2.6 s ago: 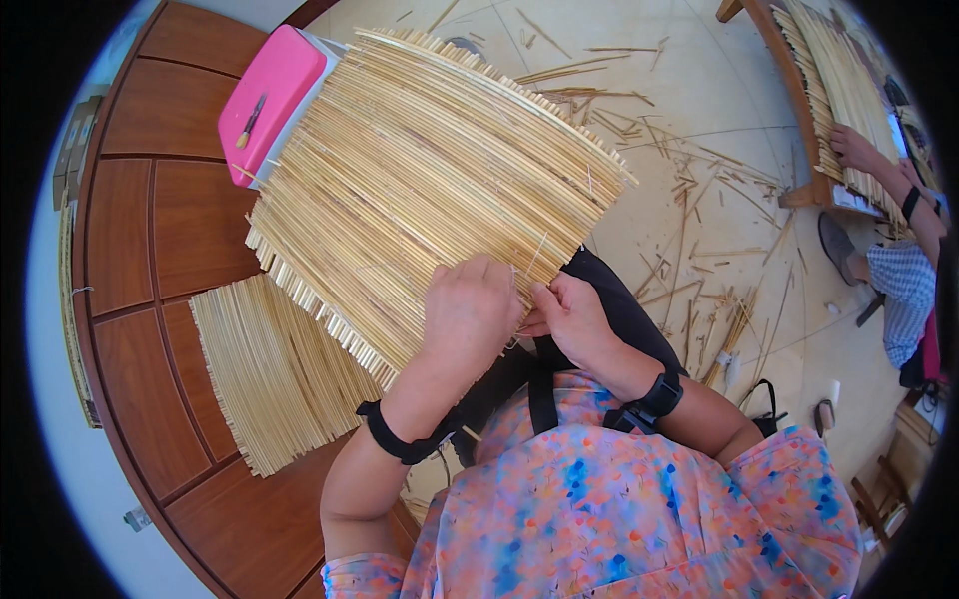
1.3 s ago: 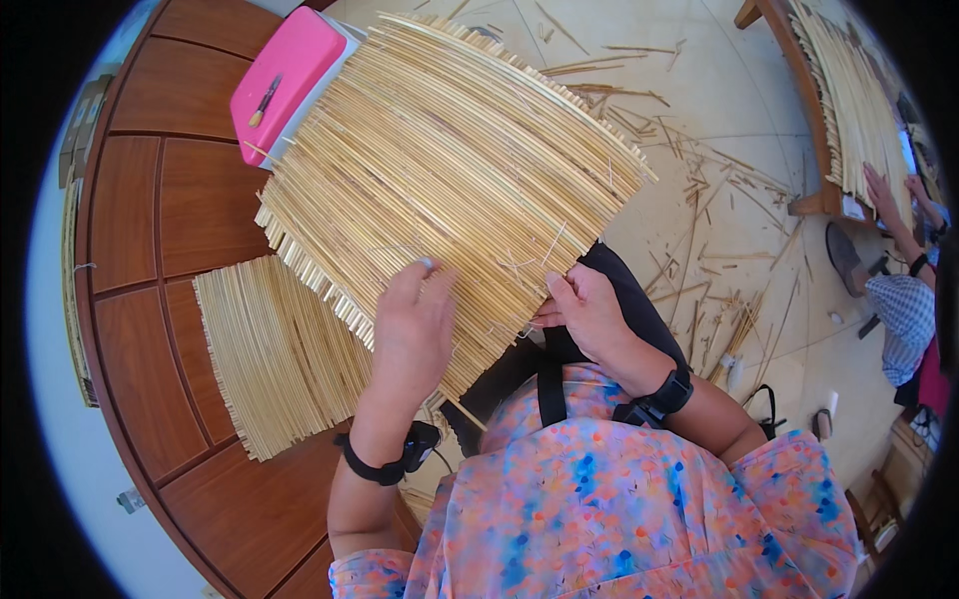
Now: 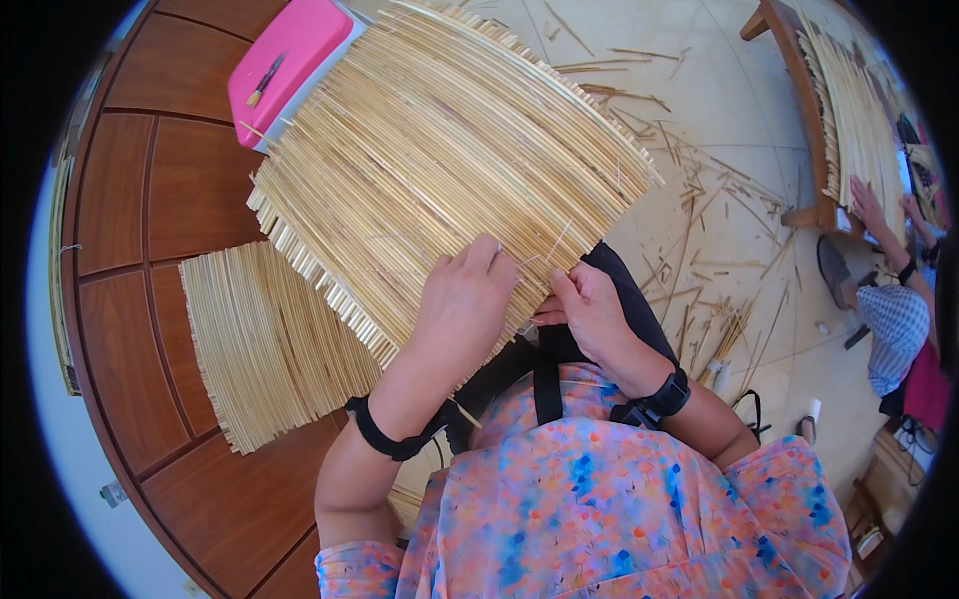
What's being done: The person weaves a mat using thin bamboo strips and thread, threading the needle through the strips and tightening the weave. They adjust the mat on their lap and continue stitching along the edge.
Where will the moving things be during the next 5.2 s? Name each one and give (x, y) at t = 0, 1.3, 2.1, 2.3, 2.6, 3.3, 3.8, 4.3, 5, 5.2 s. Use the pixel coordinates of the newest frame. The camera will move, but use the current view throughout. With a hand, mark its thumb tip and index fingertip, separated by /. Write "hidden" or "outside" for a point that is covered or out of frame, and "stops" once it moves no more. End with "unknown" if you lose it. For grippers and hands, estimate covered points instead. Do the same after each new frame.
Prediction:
left hand: (509, 281)/(505, 276) (508, 344)/(523, 289) (395, 349)/(386, 314) (400, 353)/(388, 316) (409, 356)/(394, 318) (435, 372)/(424, 333) (479, 367)/(472, 318) (511, 348)/(514, 292) (515, 339)/(519, 285) (512, 339)/(522, 284)

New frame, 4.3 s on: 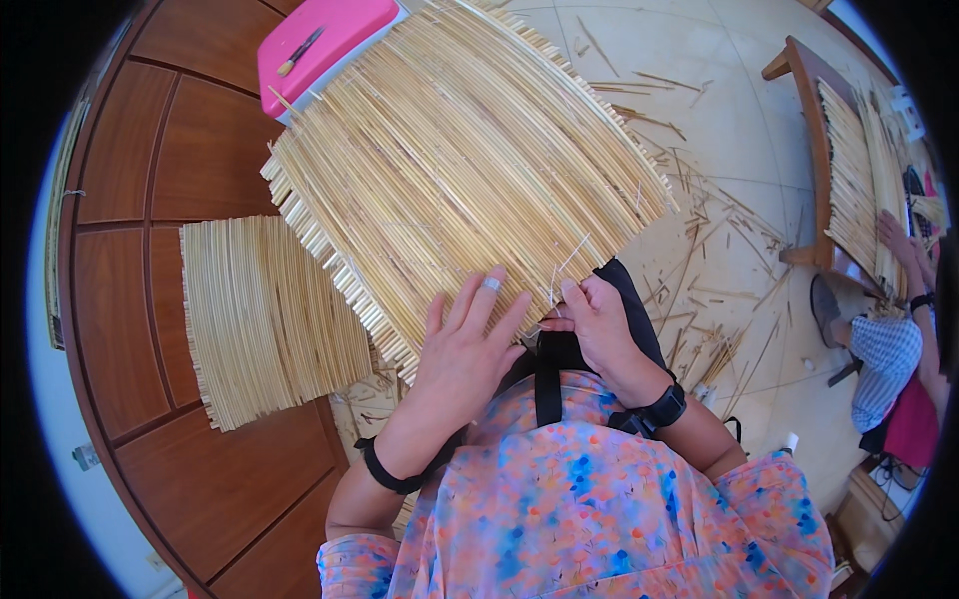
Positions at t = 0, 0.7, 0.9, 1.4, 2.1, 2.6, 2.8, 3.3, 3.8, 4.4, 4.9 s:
needle with white thread: hidden hidden hidden hidden hidden hidden hidden hidden hidden (416, 216) (399, 241)
left hand: (514, 352)/(524, 297) (519, 344)/(530, 291) (516, 343)/(533, 290) (517, 339)/(535, 286) (528, 335)/(543, 277) (530, 336)/(545, 278) (532, 334)/(548, 278) (532, 334)/(547, 277) (447, 280)/(448, 245) (399, 231)/(398, 230) (382, 264)/(378, 261)

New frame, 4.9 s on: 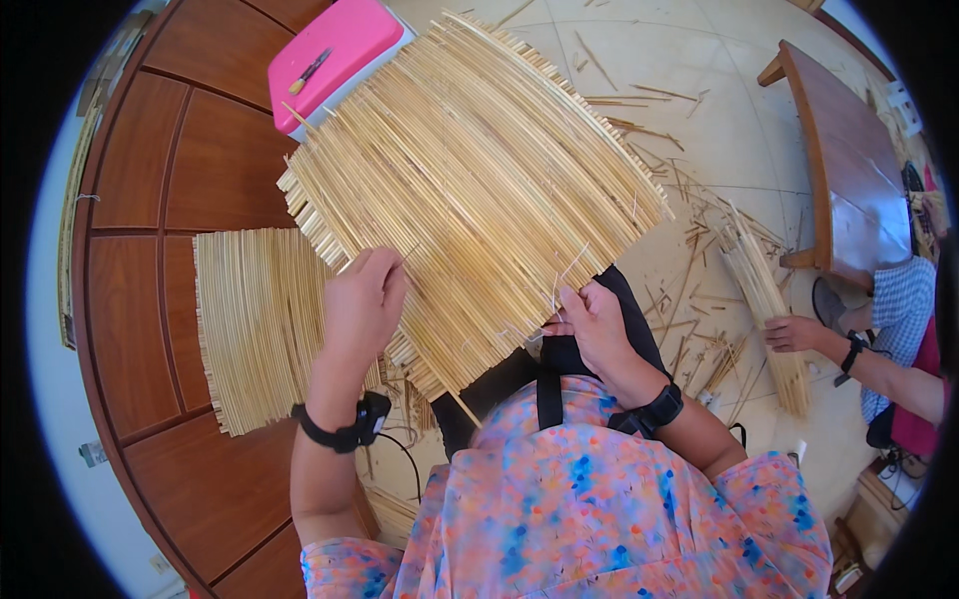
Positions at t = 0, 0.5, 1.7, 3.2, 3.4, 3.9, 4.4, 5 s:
bamboo strip mat with white stitching: (468, 201) (449, 219) (435, 291) (416, 288) (407, 318) (460, 235) (537, 222) (522, 245)
needle with white thread: (409, 252) (324, 366) (278, 396) (321, 363) (300, 374) (496, 322) (647, 286) (648, 289)
left hand: (393, 272)/(390, 270) (322, 373)/(322, 369) (289, 397)/(298, 392) (321, 362)/(325, 360) (304, 377)/(307, 373) (493, 336)/(487, 324) (633, 305)/(627, 290) (634, 306)/(631, 300)
right hand: (559, 286)/(549, 295) (586, 263)/(572, 272) (567, 321)/(559, 333) (504, 351)/(470, 331) (513, 351)/(484, 335) (598, 279)/(607, 239) (707, 261)/(699, 245) (684, 292)/(674, 254)

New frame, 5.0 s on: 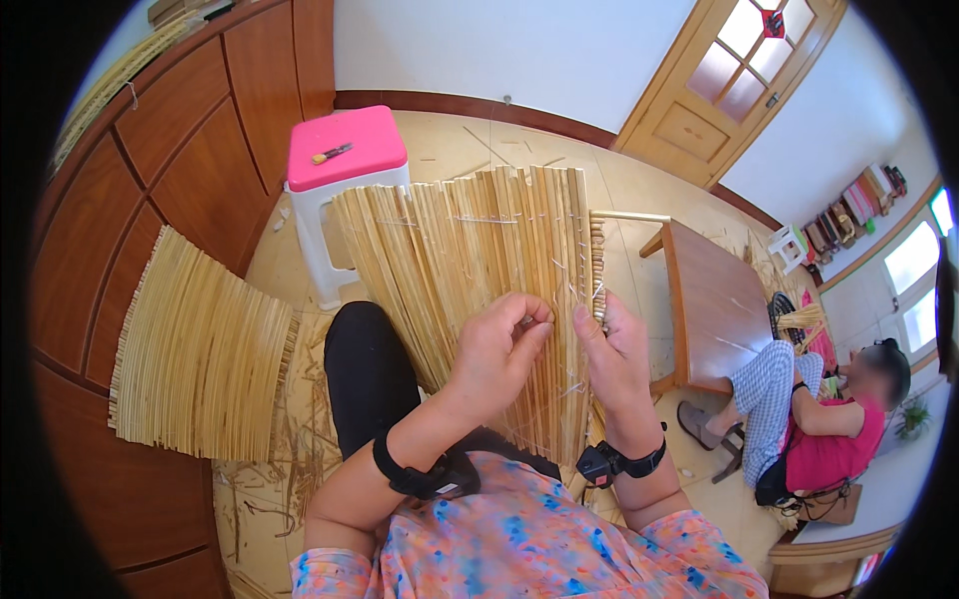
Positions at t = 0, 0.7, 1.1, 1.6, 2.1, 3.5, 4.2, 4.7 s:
needle with white thread: (553, 316) (545, 309) (538, 300) (529, 290) (535, 297) (550, 327) (535, 310) (523, 298)
left hand: (545, 327)/(543, 323) (541, 327)/(541, 323) (443, 383)/(431, 385) (514, 310)/(514, 299) (526, 317)/(524, 307) (535, 337)/(538, 324) (526, 338)/(524, 328) (513, 314)/(513, 291)
right hand: (574, 306)/(567, 297) (564, 305)/(563, 297) (581, 285)/(579, 277) (560, 302)/(559, 299) (560, 309)/(559, 298) (561, 313)/(560, 303) (568, 303)/(571, 300) (563, 314)/(566, 305)

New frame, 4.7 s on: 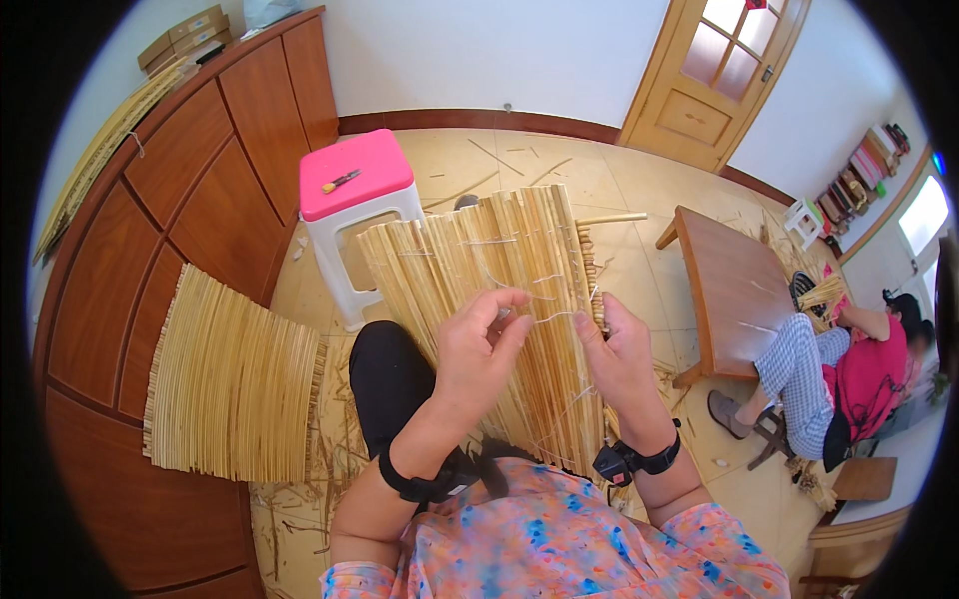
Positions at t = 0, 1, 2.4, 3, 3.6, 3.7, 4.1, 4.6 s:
bamboo strip mat with white stitching: (491, 299) (486, 305) (384, 310) (370, 335) (405, 332) (416, 323) (419, 326) (437, 319)
needle with white thread: (530, 302) (532, 314) hidden (250, 442) (310, 426) (314, 430) (352, 430) (413, 435)
left hand: (522, 319)/(520, 297) (516, 315)/(511, 316) (321, 393)/(307, 371) (258, 439)/(265, 437) (322, 425)/(325, 430) (327, 426)/(331, 431) (360, 430)/(360, 433) (406, 439)/(407, 430)
right hand: (572, 315)/(575, 305) (559, 357)/(568, 328) (371, 404)/(360, 371) (383, 427)/(368, 407) (437, 462)/(413, 450) (445, 468)/(429, 449) (437, 395)/(428, 383) (469, 409)/(460, 388)

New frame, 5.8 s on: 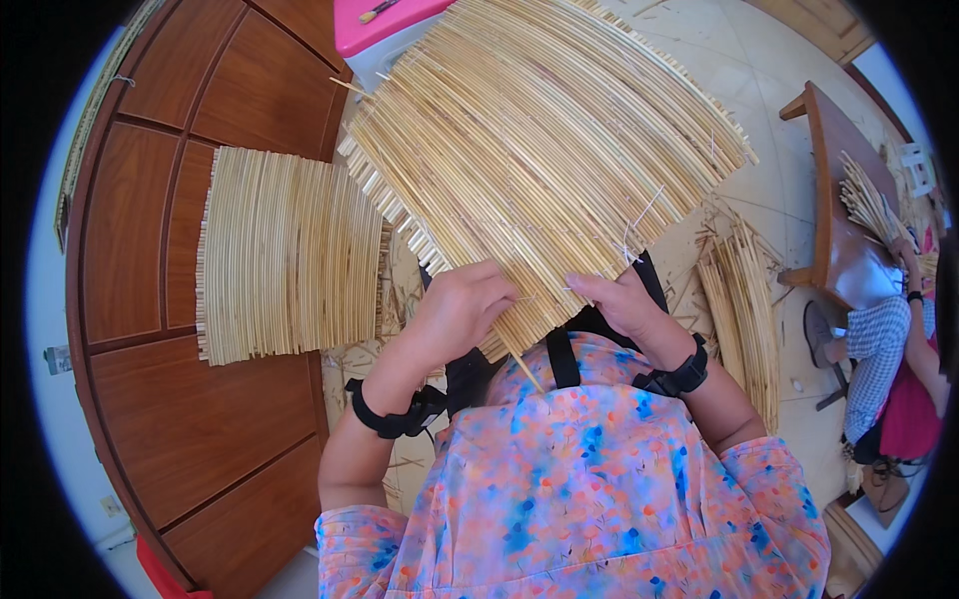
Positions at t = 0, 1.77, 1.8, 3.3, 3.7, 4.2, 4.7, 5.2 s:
needle with white thread: (518, 297) (516, 272) (513, 270) (346, 299) (340, 303) (451, 308) (448, 280) (473, 290)
left hand: (507, 303)/(513, 297) (514, 296)/(524, 284) (506, 302)/(520, 289) (316, 301)/(321, 289) (337, 314)/(332, 295) (440, 314)/(437, 294) (449, 291)/(446, 284) (472, 294)/(464, 292)
right hand: (568, 275)/(560, 239) (571, 258)/(558, 241) (571, 258)/(558, 241) (582, 252)/(573, 227) stops

